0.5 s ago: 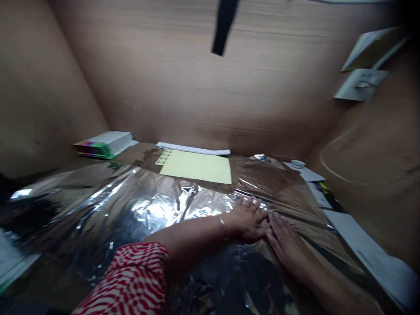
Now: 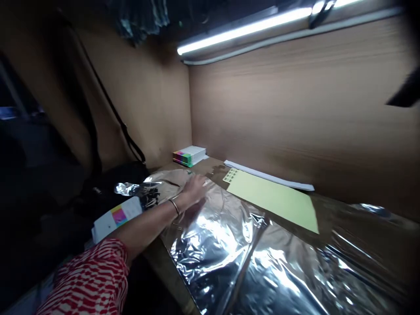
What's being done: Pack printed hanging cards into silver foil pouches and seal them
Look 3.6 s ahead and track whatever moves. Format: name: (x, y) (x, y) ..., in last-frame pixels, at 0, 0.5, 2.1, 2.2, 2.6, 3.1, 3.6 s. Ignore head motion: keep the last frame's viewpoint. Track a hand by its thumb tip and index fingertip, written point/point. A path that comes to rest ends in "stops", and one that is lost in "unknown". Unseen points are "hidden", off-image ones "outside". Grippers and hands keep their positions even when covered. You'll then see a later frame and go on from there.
large silver foil sheet: (243, 254) (226, 238) (272, 275) (313, 308) outside outside outside
left hand: (208, 186)/(207, 180) (171, 172)/(168, 169) outside outside outside outside outside

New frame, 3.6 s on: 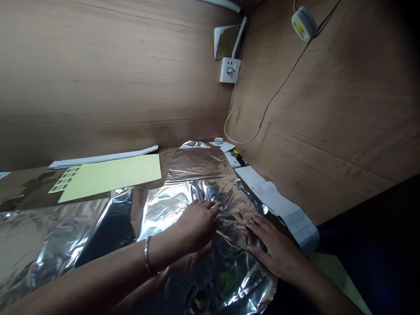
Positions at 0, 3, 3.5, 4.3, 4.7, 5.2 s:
large silver foil sheet: (180, 245) (178, 239) (180, 234) (165, 234) (165, 238) (193, 245)
left hand: (222, 224)/(221, 214) (102, 204)/(104, 202) (110, 213)/(105, 223) (102, 224)/(102, 229) (102, 229)/(100, 215) (152, 247)/(165, 223)

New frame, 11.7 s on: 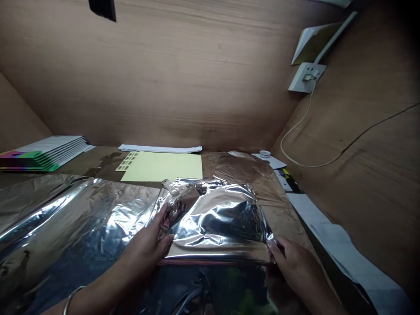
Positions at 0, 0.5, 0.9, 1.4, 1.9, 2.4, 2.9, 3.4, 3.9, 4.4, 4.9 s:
large silver foil sheet: (217, 220) (217, 219) (214, 221) (213, 220) (216, 219) (211, 218) (219, 220) (221, 227) (224, 224) (221, 249) (223, 227)
left hand: (170, 233)/(166, 205) (170, 228)/(176, 208) (239, 252)/(238, 227) (237, 252)/(235, 225) (238, 252)/(236, 225) (239, 254)/(236, 224) (161, 240)/(175, 216) (215, 304)/(218, 295) (195, 265)/(208, 242) (178, 267)/(193, 266) (180, 244)/(180, 248)
right hand: (271, 240)/(274, 254) (270, 240)/(271, 250) (263, 234)/(266, 224) (261, 255)/(257, 227) (242, 193)/(242, 183) (238, 219)/(235, 203) (233, 242)/(233, 219) (231, 292)/(216, 275) (262, 291)/(243, 270) (276, 299)/(260, 275) (270, 266)/(270, 276)

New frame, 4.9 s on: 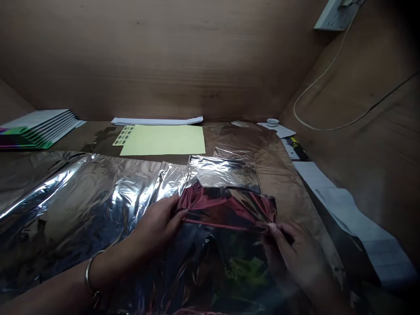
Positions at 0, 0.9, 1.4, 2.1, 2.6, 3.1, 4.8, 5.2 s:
large silver foil sheet: (226, 194) (223, 193) (223, 195) (219, 208) (224, 195) (224, 193) (221, 175) (218, 175)
left hand: (185, 210)/(186, 213) (228, 218)/(235, 197) (181, 215)/(169, 186) (172, 229)/(180, 229) (177, 215)/(171, 224) (223, 226)/(237, 205) (188, 177)/(189, 171) (187, 166)/(178, 156)

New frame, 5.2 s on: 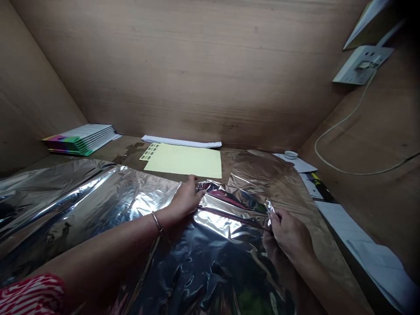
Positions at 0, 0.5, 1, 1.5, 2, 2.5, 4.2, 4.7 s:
large silver foil sheet: (234, 203) (236, 205) (227, 199) (226, 200) (224, 199) (224, 199) hidden (252, 175)
left hand: (204, 189)/(196, 178) (247, 216)/(250, 199) (215, 190)/(221, 181) (216, 193)/(218, 186) (206, 178)/(211, 175) (209, 175)/(213, 170) unknown
right hand: (273, 213)/(273, 220) (269, 211)/(275, 205) (242, 210)/(248, 193) stops

